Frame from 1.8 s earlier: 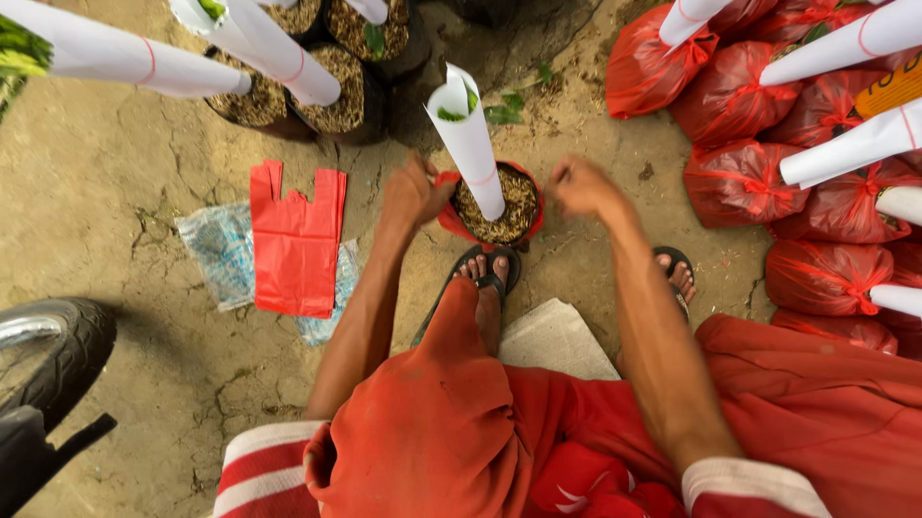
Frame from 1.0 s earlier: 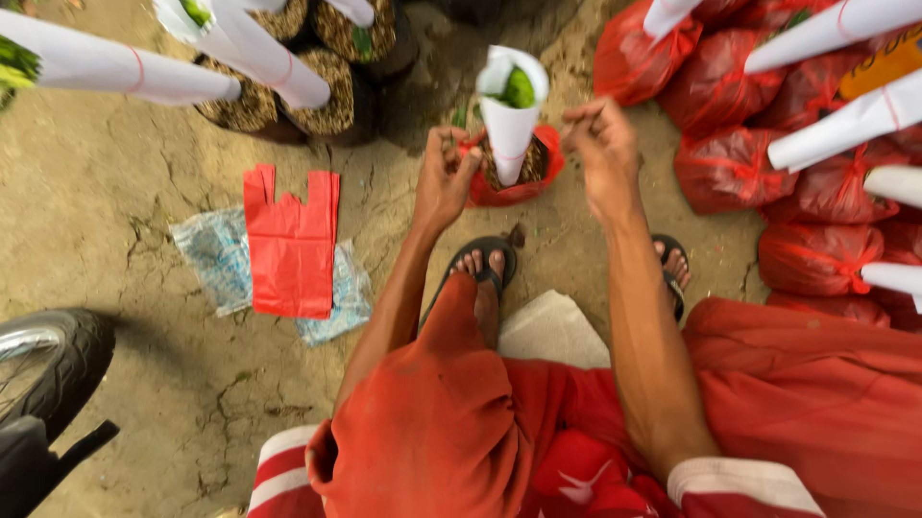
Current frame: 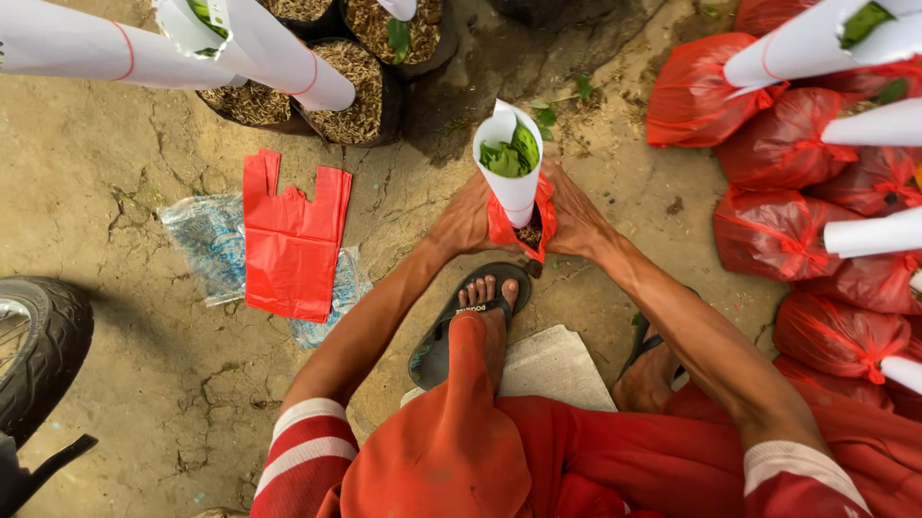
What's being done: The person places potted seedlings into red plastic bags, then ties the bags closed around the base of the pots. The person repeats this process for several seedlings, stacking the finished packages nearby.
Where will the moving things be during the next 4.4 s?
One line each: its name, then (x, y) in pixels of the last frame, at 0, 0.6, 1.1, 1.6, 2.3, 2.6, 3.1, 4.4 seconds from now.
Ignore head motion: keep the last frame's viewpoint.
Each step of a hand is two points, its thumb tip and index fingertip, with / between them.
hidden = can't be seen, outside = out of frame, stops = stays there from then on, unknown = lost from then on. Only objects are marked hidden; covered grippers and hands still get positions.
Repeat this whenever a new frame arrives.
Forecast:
potted seedling in white paper sleeve: (517, 204) (527, 189) (514, 210) (518, 199) (521, 194) (530, 208) (537, 185) (533, 190)
red plastic bag: (520, 230) (526, 207) (519, 238) (524, 229) (526, 217) (532, 230) (522, 199) (528, 206)
left hand: (524, 255)/(522, 167) (536, 210)/(532, 155) (486, 234)/(483, 219) (483, 208)/(471, 204) (485, 189)/(482, 186) (513, 239)/(492, 235) (527, 218)/(529, 205) (518, 225)/(523, 201)
right hand: (518, 243)/(516, 167) (513, 222)/(519, 169) (565, 212)/(568, 208) (580, 212)/(579, 212) (569, 204)/(568, 201) (557, 227)/(567, 222) (545, 236)/(540, 235) (544, 254)/(538, 251)

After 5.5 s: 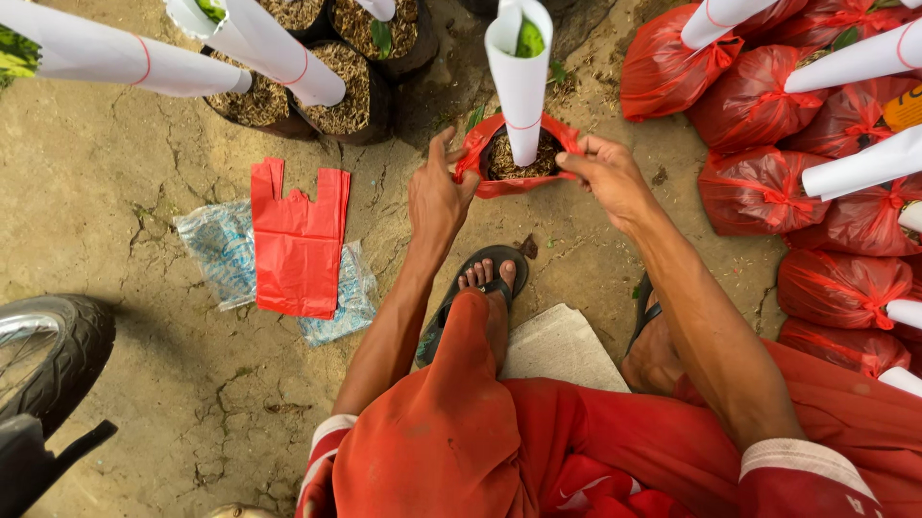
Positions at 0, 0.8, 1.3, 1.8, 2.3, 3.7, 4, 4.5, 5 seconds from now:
potted seedling in white paper sleeve: (523, 141) (543, 146) (537, 131) (543, 134) (546, 132) (540, 135) (541, 144) (539, 145) (549, 135)
red plastic bag: (519, 170) (521, 143) (528, 143) (531, 145) (531, 146) (528, 146) (527, 155) (528, 158) (536, 145)
left hand: (463, 172)/(447, 137) (543, 177)/(531, 159) (528, 175)/(538, 154) (527, 160)/(520, 138) (542, 177)/(530, 140) (540, 176)/(531, 165) (527, 170)/(516, 190) (510, 174)/(495, 189) (545, 172)/(537, 175)
right hand: (563, 155)/(572, 165) (564, 156)/(560, 139) (561, 162)/(557, 156) (571, 176)/(552, 174) (561, 179)/(538, 186) (543, 167)/(545, 174) (549, 161)/(563, 138) (565, 158)/(560, 132) (556, 166)/(566, 172)

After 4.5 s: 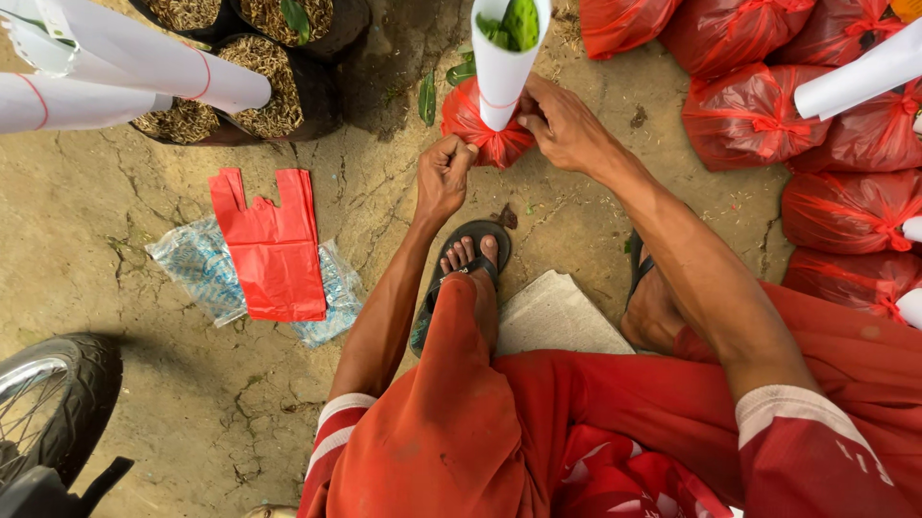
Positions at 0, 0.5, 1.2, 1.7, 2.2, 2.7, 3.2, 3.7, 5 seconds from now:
potted seedling in white paper sleeve: (494, 111) (501, 99) (503, 99) (503, 100) (502, 101) (503, 101) (499, 86) (501, 99) (662, 107)
red plastic bag: (486, 127) (491, 112) (495, 115) (495, 113) (494, 115) (496, 114) (499, 106) (500, 110) (632, 123)
left hand: (469, 147)/(457, 167) (503, 141)/(495, 146) (498, 140)/(478, 148) (499, 140)/(481, 139) (500, 141)/(471, 154) (498, 152)/(484, 153) (499, 144)/(494, 133) (506, 140)/(498, 148) (502, 180)/(501, 164)
right hand: (525, 120)/(513, 93) (514, 133)/(527, 138) (520, 150)/(512, 143) (522, 158)/(510, 151) (504, 139)/(507, 135) (508, 150)/(503, 134) (516, 148)/(508, 132) (518, 136)/(516, 135) (595, 137)/(689, 133)

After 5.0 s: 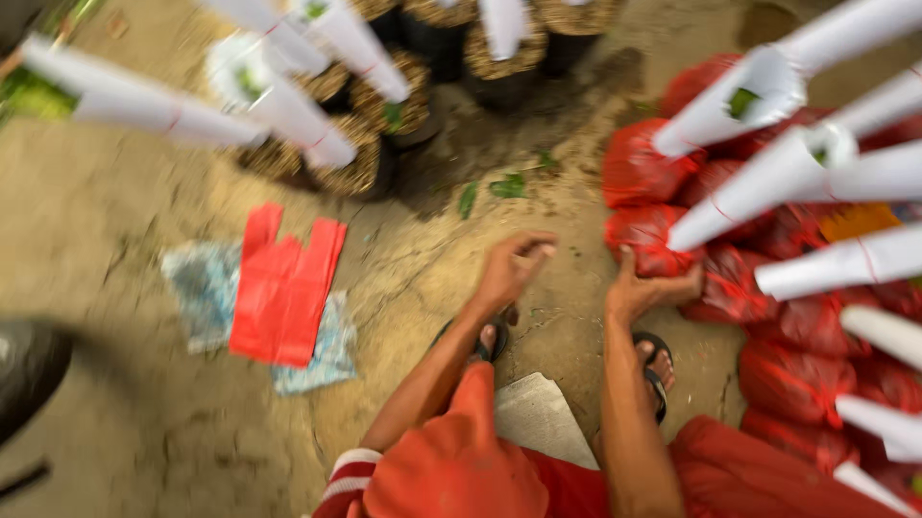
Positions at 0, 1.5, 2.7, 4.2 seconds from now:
potted seedling in white paper sleeve: (683, 235) (718, 238) stops
red plastic bag: (651, 240) (686, 241) stops
red plastic bag: (284, 294) (447, 270) (519, 247) (515, 239)
left hand: (550, 250)/(551, 237) (412, 241)/(413, 233) (516, 234)/(508, 240) (464, 222)/(465, 208)
right hand: (630, 240)/(706, 259) (442, 250)/(436, 261) (511, 253)/(529, 258) (580, 245)/(574, 237)

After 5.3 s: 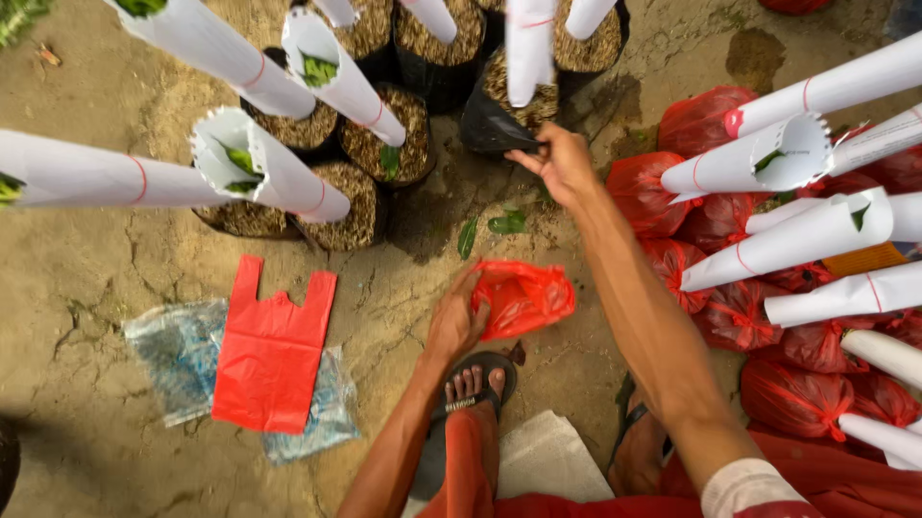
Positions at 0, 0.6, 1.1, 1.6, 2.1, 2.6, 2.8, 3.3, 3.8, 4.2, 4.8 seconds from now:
red plastic bag: (521, 298) (479, 286) (456, 289) (459, 293) (455, 285) (445, 284) (446, 282) (450, 279) (473, 272) (459, 276) (503, 289)
potted seedling in white paper sleeve: (520, 89) (549, 264) (528, 341) (561, 296) (540, 300) (521, 282) (517, 282) (504, 282) (451, 329) (466, 341) (471, 320)
left hand: (482, 294)/(483, 261) (455, 287)/(463, 260) (445, 282)/(468, 247) (446, 287)/(451, 253) (443, 290)/(459, 255) (436, 312)/(431, 287) (435, 292)/(429, 296) (448, 292)/(453, 297) (428, 266)/(436, 263) (478, 259)/(466, 264) (505, 267)/(513, 257)
right hand: (536, 129)/(536, 134) (574, 294)/(557, 292) (553, 331)/(544, 337) (586, 318)/(567, 297) (553, 325)/(536, 320) (532, 315)/(543, 329) (525, 314)/(543, 331) (515, 321)/(515, 332) (495, 344)/(518, 352) (511, 353)/(534, 352) (505, 327)/(517, 340)

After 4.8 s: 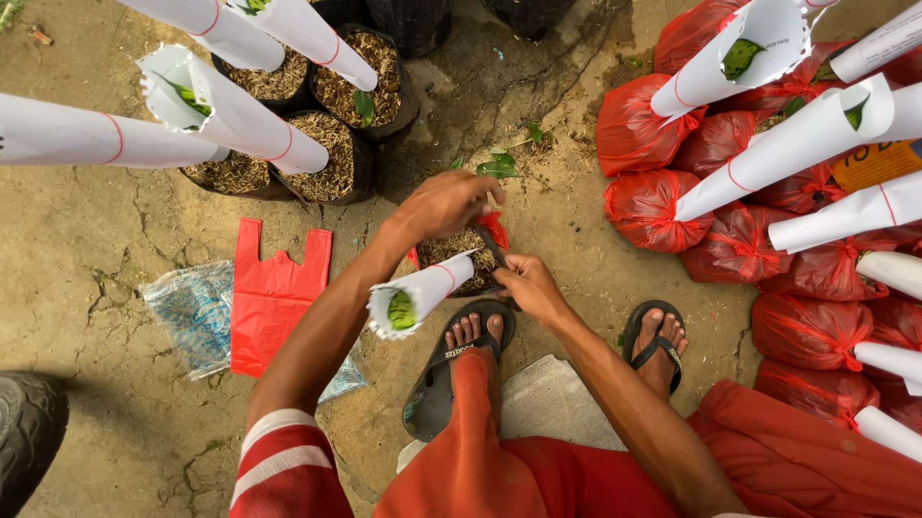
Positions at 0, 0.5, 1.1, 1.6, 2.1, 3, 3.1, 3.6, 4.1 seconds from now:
red plastic bag: (483, 230) (455, 220) (466, 277) (483, 279) (485, 269) (495, 242) (504, 238) (484, 245) (501, 245)
potted seedling in white paper sleeve: (455, 265) (449, 254) (466, 225) (477, 248) (480, 237) (484, 223) (491, 216) (485, 223) (509, 220)
left hand: (482, 207)/(491, 196) (423, 279)/(424, 273) (415, 238)/(424, 255) (430, 268)/(414, 257) (422, 233)/(413, 223) (444, 223)/(450, 227) (451, 227)/(447, 215) (504, 189)/(496, 176) (531, 177)/(514, 166)
right hand: (494, 271)/(507, 282) (492, 236)/(491, 233) (495, 238)/(493, 233) (535, 234)/(554, 246) (533, 228)/(541, 241) (531, 215)/(544, 220) (535, 208)/(552, 212) (526, 207)/(536, 209) (543, 198)/(550, 201)

